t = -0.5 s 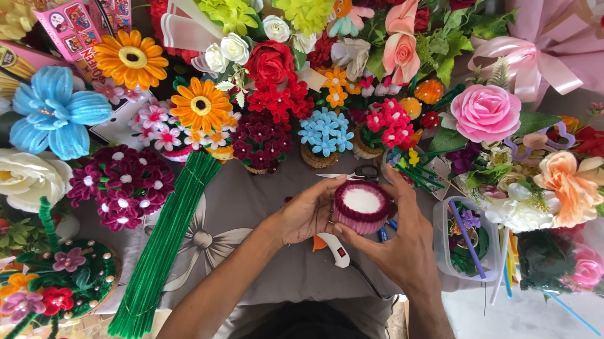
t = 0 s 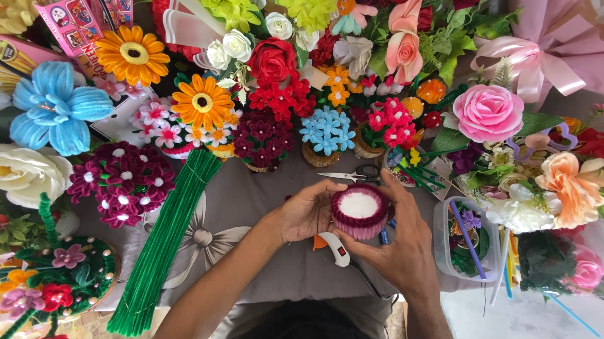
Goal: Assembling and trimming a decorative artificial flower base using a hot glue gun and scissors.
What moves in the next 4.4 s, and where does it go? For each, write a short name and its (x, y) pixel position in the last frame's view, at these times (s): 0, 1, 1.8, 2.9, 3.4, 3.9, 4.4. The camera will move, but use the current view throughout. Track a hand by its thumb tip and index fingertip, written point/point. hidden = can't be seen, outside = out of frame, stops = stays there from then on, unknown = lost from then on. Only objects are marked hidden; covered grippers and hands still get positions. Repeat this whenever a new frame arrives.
small pink pipe-cleaner pot with maroon rim: (360, 210) (360, 211) (337, 212) (304, 226) (276, 190) (266, 161) (262, 163)
left hand: (344, 189)/(350, 198) (342, 184)/(356, 201) (329, 219)/(336, 193) (289, 233)/(301, 197) (270, 206)/(274, 169) (266, 187)/(254, 142) (268, 187)/(253, 147)
right hand: (339, 234)/(384, 173) (340, 234)/(382, 182) (324, 238)/(361, 192) (303, 255)/(333, 202) (291, 220)/(300, 208) (283, 195)/(288, 181) (281, 195)/(288, 181)

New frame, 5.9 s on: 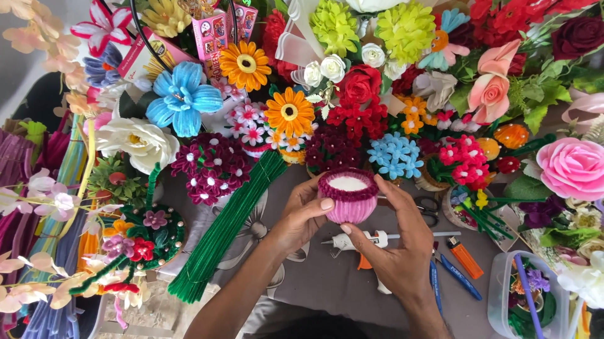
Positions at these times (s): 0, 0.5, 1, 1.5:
small pink pipe-cleaner pot with maroon rim: (347, 195) (311, 204) (312, 215) (309, 212)
left hand: (333, 201)/(345, 178) (294, 206)/(309, 190) (296, 211)/(313, 203) (302, 220)/(303, 191)
right hand: (346, 224)/(378, 179) (384, 244)/(392, 223) (372, 272)/(385, 255) (373, 269)/(387, 252)

